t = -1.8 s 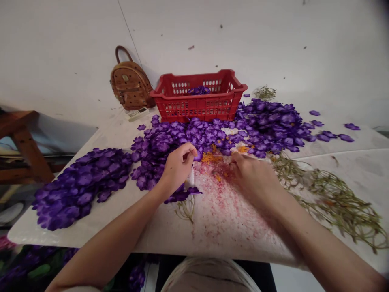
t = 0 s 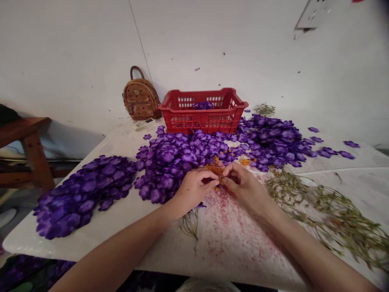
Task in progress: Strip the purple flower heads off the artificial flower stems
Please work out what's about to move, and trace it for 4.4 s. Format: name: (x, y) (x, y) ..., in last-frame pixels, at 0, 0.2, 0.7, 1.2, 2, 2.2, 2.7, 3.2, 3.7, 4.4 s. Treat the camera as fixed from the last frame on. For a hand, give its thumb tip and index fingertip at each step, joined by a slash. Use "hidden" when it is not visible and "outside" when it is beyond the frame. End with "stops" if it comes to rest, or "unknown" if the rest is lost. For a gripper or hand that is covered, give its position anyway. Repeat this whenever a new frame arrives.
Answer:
purple flower head: (218, 181) (218, 182) (216, 182) (219, 177) (215, 174) (215, 174) (220, 174) (219, 176) (220, 176) (221, 171)
left hand: (217, 181)/(220, 183) (218, 180)/(221, 183) (218, 177)/(218, 185) (216, 177)/(217, 178) (214, 178)/(214, 172) (215, 178)/(214, 172) (213, 173)/(212, 170) (215, 176)/(216, 179) (216, 175)/(214, 181) (187, 158)/(185, 158)
right hand: (222, 178)/(224, 178) (223, 178)/(224, 178) (221, 178)/(220, 181) (226, 173)/(226, 178) (221, 175)/(222, 181) (222, 175)/(222, 180) (221, 175)/(224, 179) (222, 173)/(223, 177) (214, 183)/(218, 179) (222, 175)/(225, 181)

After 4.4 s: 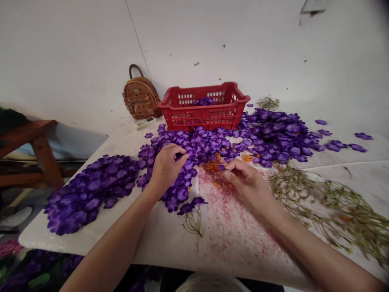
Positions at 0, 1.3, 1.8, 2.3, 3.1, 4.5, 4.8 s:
purple fabric petal: (185, 154) (211, 174) (212, 174) (213, 174) (211, 171) (215, 167) (215, 167)
left hand: (188, 155)/(186, 156) (209, 166)/(209, 168) (209, 167)/(209, 167) (209, 166)/(209, 167) (210, 165)/(210, 166) (214, 169)/(211, 169) (214, 167)/(212, 168)
right hand: (223, 171)/(227, 178) (218, 175)/(218, 179) (219, 173)/(218, 178) (220, 172)/(221, 179) (221, 170)/(224, 176) stops

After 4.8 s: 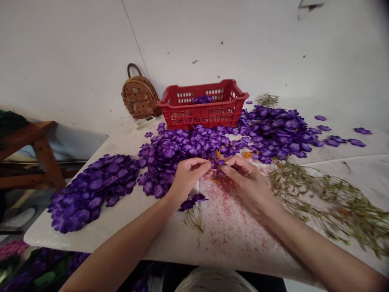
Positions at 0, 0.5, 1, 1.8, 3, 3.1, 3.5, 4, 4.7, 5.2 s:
purple flower head: (220, 163) (219, 165) (220, 163) (220, 164) (224, 160) (224, 160) (213, 169) (209, 163) (212, 167) (213, 167)
purple fabric petal: (215, 164) (216, 167) (216, 166) (216, 166) (209, 163) (208, 163) (192, 148) (204, 162) (211, 169) (211, 169)
left hand: (214, 164)/(212, 165) (215, 164)/(212, 165) (215, 165)/(213, 166) (214, 166)/(212, 167) (206, 166)/(203, 169) (203, 165)/(199, 168) (190, 154)/(186, 158) (204, 163)/(202, 163) (211, 162)/(209, 170) (212, 162)/(208, 171)
right hand: (223, 166)/(225, 173) (221, 169)/(221, 174) (223, 167)/(222, 172) (222, 167)/(222, 174) (229, 159)/(234, 166) (230, 158)/(236, 165) (220, 166)/(225, 173) (212, 163)/(216, 169) (217, 165)/(220, 171) (216, 166)/(221, 173)

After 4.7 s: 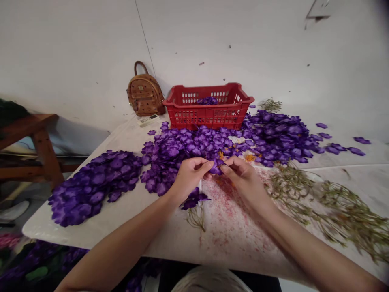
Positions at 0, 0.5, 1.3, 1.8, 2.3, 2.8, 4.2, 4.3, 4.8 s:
green stem with purple flowers: (195, 208) (195, 208) (195, 208) (195, 208) (195, 208) (195, 208) (196, 200) (196, 199) (217, 187)
purple flower head: (217, 167) (217, 168) (224, 165) (224, 167) (224, 170) (221, 166) (228, 166) (229, 165) (234, 164)
purple fabric petal: (215, 169) (216, 169) (223, 167) (223, 168) (223, 171) (221, 168) hidden hidden hidden
left hand: (216, 163)/(213, 170) (217, 162)/(212, 171) (220, 167)/(219, 167) (220, 167)/(218, 172) (220, 169)/(221, 173) (221, 166)/(218, 170) (196, 206)/(194, 203) (195, 205)/(191, 206) (210, 180)/(212, 182)
right hand: (222, 166)/(225, 172) (221, 166)/(225, 173) (225, 164)/(231, 170) (225, 166)/(232, 175) (224, 168)/(225, 171) (225, 165)/(228, 169) (226, 169)/(236, 176) (227, 169)/(237, 176) (234, 167)/(239, 177)

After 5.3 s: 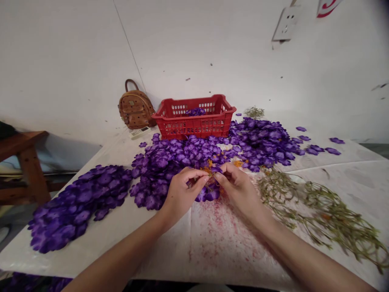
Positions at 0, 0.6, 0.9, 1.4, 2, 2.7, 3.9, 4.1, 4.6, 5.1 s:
green stem with purple flowers: (206, 188) (207, 189) (208, 187) (202, 209) (192, 211) stops
purple flower head: (216, 170) (211, 179) (210, 180) (209, 216) hidden hidden hidden hidden hidden hidden
purple flower head: hidden hidden hidden hidden hidden hidden hidden hidden (183, 175) (199, 178)
left hand: (206, 177)/(209, 178) (206, 185)/(209, 192) (204, 186)/(206, 191) (201, 217)/(203, 219) (205, 173)/(209, 172) (211, 178)/(210, 178) (180, 194)/(182, 186) (178, 188)/(182, 179) (177, 173)/(180, 175) (193, 176)/(198, 177)
right hand: (217, 173)/(223, 182) (207, 181)/(218, 188) (210, 181)/(218, 188) (211, 189)/(208, 194) (212, 175)/(211, 175) (209, 176)/(209, 175) (217, 174)/(217, 178) (216, 174)/(216, 179) (215, 173)/(216, 179) (208, 175)/(213, 180)

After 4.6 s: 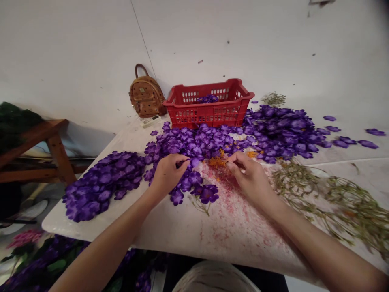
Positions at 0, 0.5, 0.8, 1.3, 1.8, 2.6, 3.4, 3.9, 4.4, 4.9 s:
small orange flower center: (227, 160) (221, 164) (220, 167) (221, 167) hidden hidden hidden hidden hidden hidden
purple flower head: (194, 163) (212, 167) (215, 170) (216, 166) (220, 167) (219, 165) (224, 163) (224, 162) (221, 164) (221, 165)
purple fabric petal: hidden hidden hidden hidden hidden hidden (193, 181) (199, 165) (214, 165) (220, 167)
left hand: (189, 161)/(191, 163) (205, 164)/(211, 166) (210, 165)/(213, 166) (217, 167)/(213, 169) (215, 165)/(216, 167) (216, 167)/(215, 173) (190, 183)/(196, 178) (197, 163)/(193, 170) (217, 168)/(213, 172) (213, 165)/(216, 166)
right hand: (229, 163)/(230, 169) (222, 164)/(227, 169) stops

